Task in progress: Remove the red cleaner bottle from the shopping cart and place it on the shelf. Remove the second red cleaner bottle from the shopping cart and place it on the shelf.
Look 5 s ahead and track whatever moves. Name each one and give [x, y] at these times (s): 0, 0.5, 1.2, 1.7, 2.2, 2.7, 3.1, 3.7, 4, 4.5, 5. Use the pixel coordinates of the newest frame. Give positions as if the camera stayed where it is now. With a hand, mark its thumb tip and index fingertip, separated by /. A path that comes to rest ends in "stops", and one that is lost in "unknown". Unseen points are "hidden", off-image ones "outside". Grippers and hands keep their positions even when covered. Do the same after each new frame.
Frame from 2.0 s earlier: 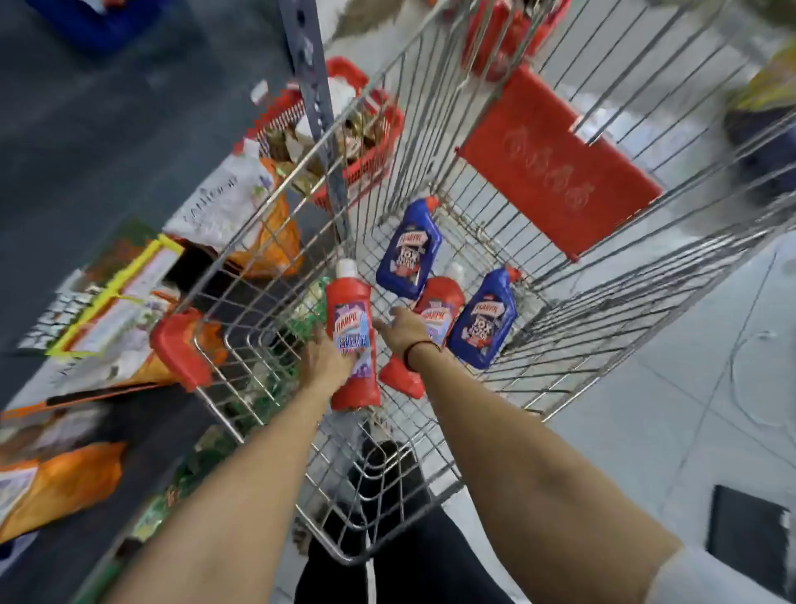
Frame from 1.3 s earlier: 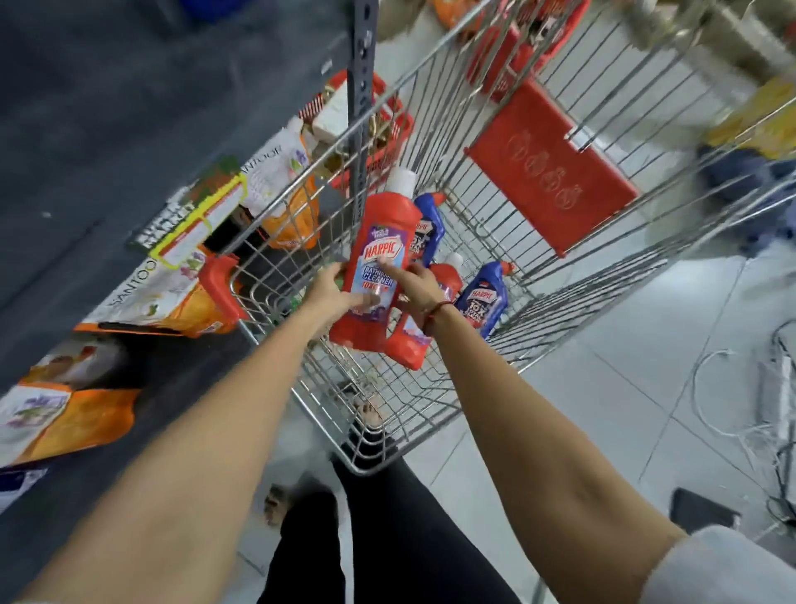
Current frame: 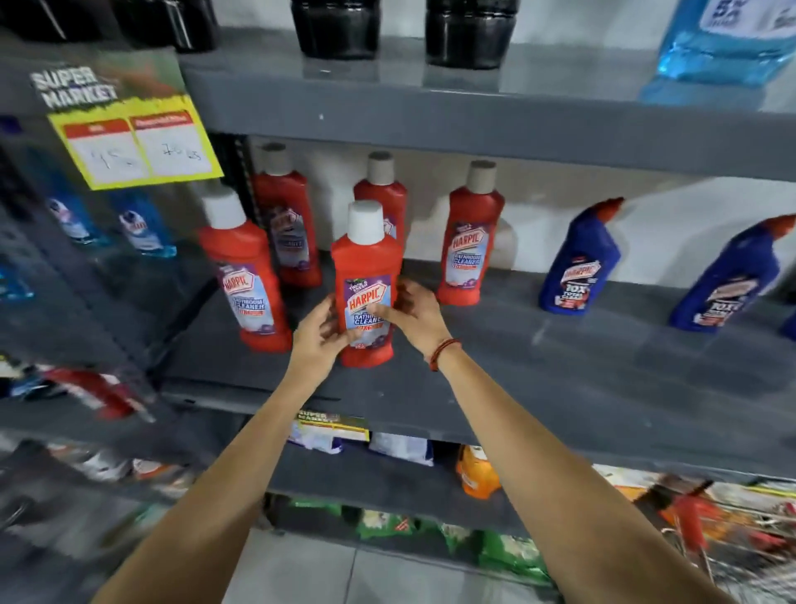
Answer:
red Harpic cleaner bottle: outside outside outside outside outside outside [631, 303] [517, 303] [507, 302] [549, 355] [549, 355]
left hand: [359, 332]/[343, 295] [379, 348]/[356, 325] outside outside outside outside [598, 387]/[584, 346] [498, 368]/[487, 338] [503, 368]/[479, 335] outside outside
right hand: [369, 306]/[377, 286] [440, 327]/[453, 307] outside outside outside outside [601, 345]/[624, 324] [501, 335]/[524, 317] [533, 346]/[558, 323] outside outside

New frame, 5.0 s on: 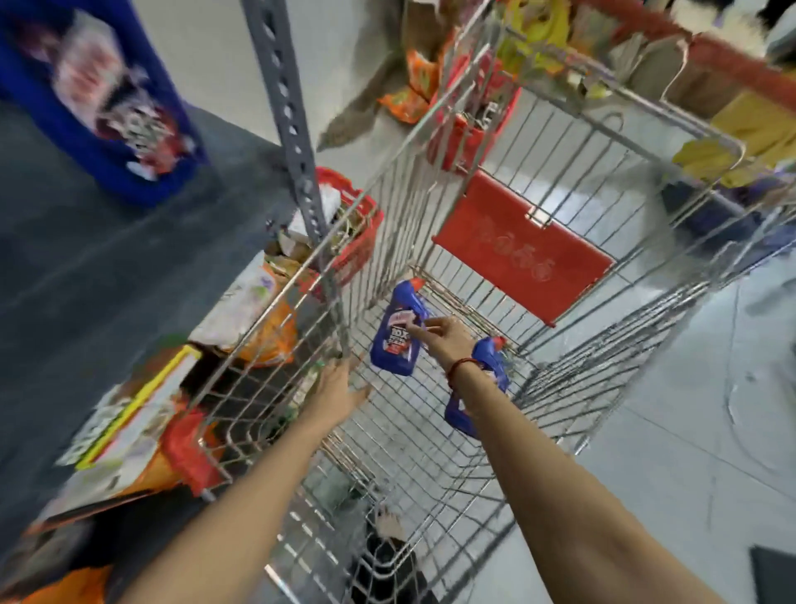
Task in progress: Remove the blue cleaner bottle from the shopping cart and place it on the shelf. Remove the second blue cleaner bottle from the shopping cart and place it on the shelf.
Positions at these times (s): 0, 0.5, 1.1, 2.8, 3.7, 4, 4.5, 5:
blue Harpic cleaner bottle: [399, 329] [401, 328] [383, 299] hidden hidden hidden hidden hidden
blue Harpic cleaner bottle: [481, 384] [481, 384] [481, 384] [481, 384] [478, 387] [468, 385] [397, 328] outside
left hand: [371, 386]/[354, 358] [401, 363]/[390, 355] [372, 372]/[338, 328] outside [466, 417]/[448, 411] [464, 406]/[454, 415] [386, 384]/[377, 354] [67, 386]/outside
right hand: [410, 327]/[424, 328] [396, 344]/[407, 348] [380, 346]/[400, 326] [139, 350]/[155, 327] [475, 365]/[480, 373] [455, 363]/[461, 377] [399, 313]/[392, 316] outside

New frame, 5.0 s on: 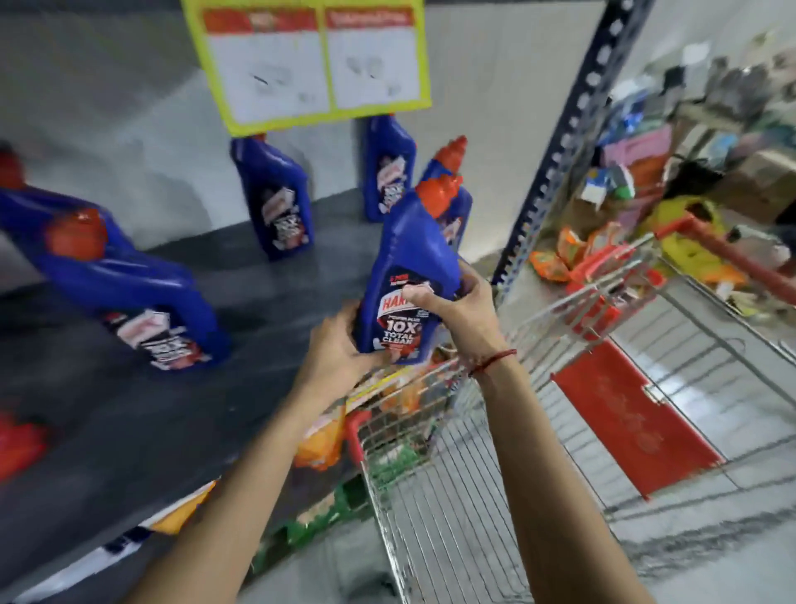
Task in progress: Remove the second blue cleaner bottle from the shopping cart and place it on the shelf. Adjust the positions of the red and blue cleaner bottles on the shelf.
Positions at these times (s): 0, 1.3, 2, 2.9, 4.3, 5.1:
red Harpic cleaner bottle: [15, 446] [15, 446] [15, 446] [15, 446] outside outside
blue Harpic cleaner bottle: [139, 305] [139, 305] [139, 305] [95, 332] [92, 339] [92, 339]
blue Harpic cleaner bottle: [408, 276] [324, 261] [330, 264] stops
left hand: [403, 356]/[389, 315] [319, 325]/[298, 314] [297, 356]/[278, 321] [116, 401]/[92, 372] outside outside
right hand: [406, 299]/[418, 271] [338, 317]/[344, 284] [355, 312]/[372, 281] [153, 387]/[165, 335] outside outside

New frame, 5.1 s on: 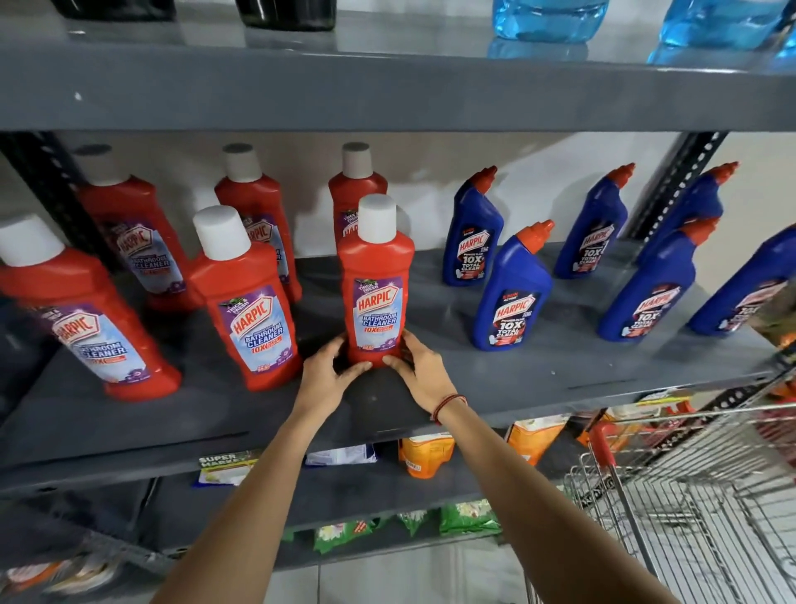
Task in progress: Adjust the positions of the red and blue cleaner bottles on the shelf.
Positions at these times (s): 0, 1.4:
left hand: [369, 362]/[349, 334] [242, 371]/[236, 358]
right hand: [384, 356]/[394, 329] [263, 372]/[282, 344]

